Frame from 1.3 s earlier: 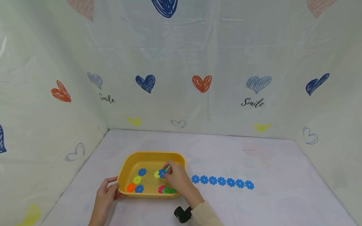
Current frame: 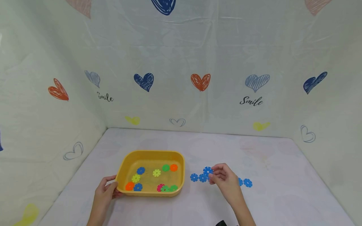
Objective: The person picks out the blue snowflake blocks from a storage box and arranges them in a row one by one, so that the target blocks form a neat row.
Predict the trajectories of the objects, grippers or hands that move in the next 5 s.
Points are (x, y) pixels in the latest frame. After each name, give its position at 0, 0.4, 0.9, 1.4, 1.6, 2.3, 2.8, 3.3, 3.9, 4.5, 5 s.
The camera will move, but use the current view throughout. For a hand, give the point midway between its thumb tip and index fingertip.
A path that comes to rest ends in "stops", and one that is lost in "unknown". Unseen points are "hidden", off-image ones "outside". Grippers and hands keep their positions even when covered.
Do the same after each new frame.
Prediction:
blue snowflake block: (208, 171) (226, 173) (249, 178) (258, 181) (258, 183) stops
right hand: (210, 174) (229, 175) (253, 180) (263, 183) (263, 184) (261, 184) (261, 185) (261, 184) (247, 173) (186, 179) (150, 184)

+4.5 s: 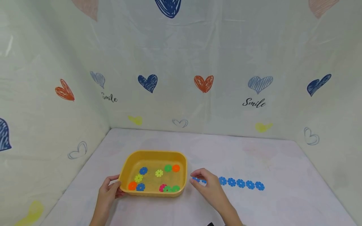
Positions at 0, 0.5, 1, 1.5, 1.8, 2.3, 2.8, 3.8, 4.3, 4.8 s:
blue snowflake block: (141, 187) (141, 187) (141, 187) (140, 187) (140, 187) (141, 187) (143, 186) (164, 174) (190, 170) (213, 170)
right hand: (188, 179) (153, 183) (139, 186) (137, 186) (136, 189) (138, 190) (142, 188) (164, 175) (191, 172) (215, 173)

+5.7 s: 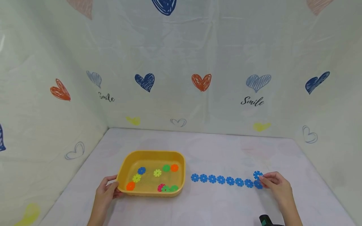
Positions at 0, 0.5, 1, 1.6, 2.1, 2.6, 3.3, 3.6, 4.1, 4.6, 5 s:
blue snowflake block: (258, 176) (269, 183) stops
right hand: (262, 178) (273, 185) (275, 188) (273, 190) (274, 189) (268, 183) (200, 173) (175, 175) (148, 178) (138, 177) (143, 174)

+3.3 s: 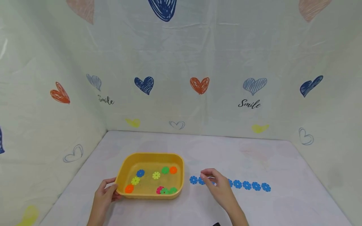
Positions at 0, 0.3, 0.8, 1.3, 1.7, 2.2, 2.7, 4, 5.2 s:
blue snowflake block: (140, 173) (140, 173) (140, 173) (140, 173) (141, 173) (140, 174) (140, 174) (145, 175) (205, 168)
right hand: (198, 175) (174, 177) (147, 180) (136, 179) (142, 176) (140, 173) (138, 176) (144, 177) (208, 170)

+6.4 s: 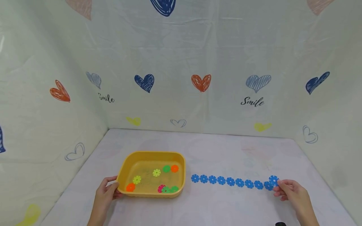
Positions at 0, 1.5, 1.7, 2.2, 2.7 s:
blue snowflake block: (274, 181) (279, 187) stops
right hand: (280, 183) (286, 192) stops

